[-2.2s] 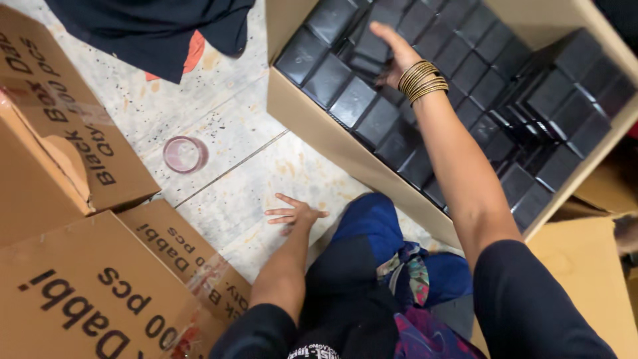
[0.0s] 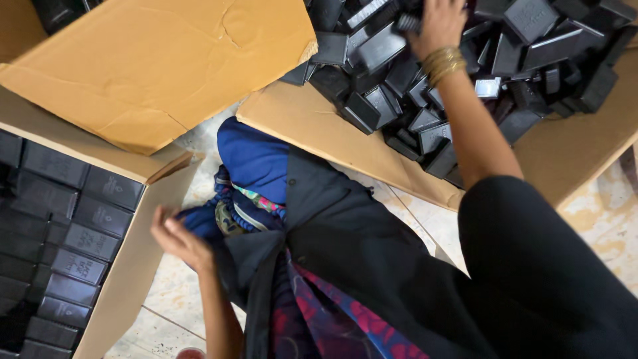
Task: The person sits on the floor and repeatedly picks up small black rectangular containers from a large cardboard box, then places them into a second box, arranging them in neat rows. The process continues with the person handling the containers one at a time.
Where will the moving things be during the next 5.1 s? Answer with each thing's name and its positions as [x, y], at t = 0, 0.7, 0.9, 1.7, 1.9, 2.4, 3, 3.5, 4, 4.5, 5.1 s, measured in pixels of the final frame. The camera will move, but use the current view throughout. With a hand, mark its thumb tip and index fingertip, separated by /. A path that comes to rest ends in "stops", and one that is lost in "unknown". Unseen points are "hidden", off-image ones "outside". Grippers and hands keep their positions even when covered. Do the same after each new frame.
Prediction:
stack of black rectangular containers: hidden [293, 184] [297, 187] [342, 166] [344, 162] [334, 158] [323, 157] [296, 160] [294, 169] [283, 145] [289, 176]
black rectangular container: hidden [354, 106] [353, 100] [346, 25] [328, 30] [324, 31] [347, 51] hidden hidden hidden hidden
left hand: [169, 220]/[162, 208] [280, 188]/[277, 154] [281, 185]/[282, 156] [337, 173]/[341, 148] [341, 179]/[346, 150] [336, 160]/[335, 139] [327, 156]/[319, 140] [307, 167]/[292, 144] [288, 190]/[269, 164] [238, 145]/[253, 126] [262, 191]/[243, 149]
right hand: [403, 44]/outside [344, 112]/[349, 91] [353, 121]/[362, 87] [336, 60]/[361, 41] [298, 38]/[331, 25] [313, 50]/[321, 32] [332, 64]/[357, 29] [299, 177]/[280, 140] [312, 169]/[285, 122] [289, 156]/[271, 130] [285, 206]/[288, 130]

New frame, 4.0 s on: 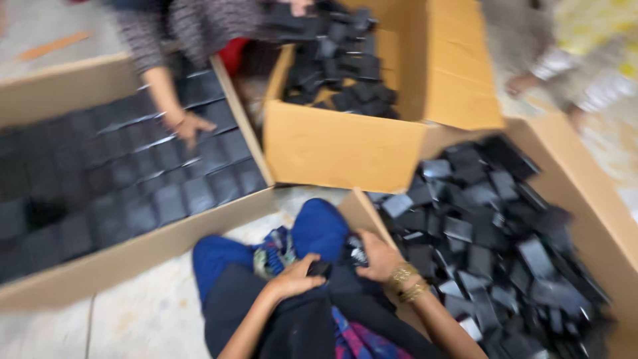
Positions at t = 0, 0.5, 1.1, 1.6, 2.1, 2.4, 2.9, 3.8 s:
stack of black rectangular containers: [339, 265] [352, 238] [352, 254] [335, 256] [341, 243] [337, 237] [347, 244] [346, 242]
black rectangular container: hidden hidden hidden hidden hidden [460, 224] [385, 231] hidden
left hand: [325, 279]/[317, 254] [325, 218]/[337, 216] [336, 246]/[333, 219] [311, 236]/[334, 226] [330, 229]/[335, 215] [326, 223]/[330, 210] [338, 230]/[342, 213] [313, 212]/[320, 201]
right hand: [357, 271]/[358, 227] [357, 243]/[350, 224] [339, 272]/[365, 229] [422, 249]/[448, 251] [425, 243]/[453, 238] [444, 236]/[457, 233] [391, 234]/[401, 220] [348, 272]/[354, 208]

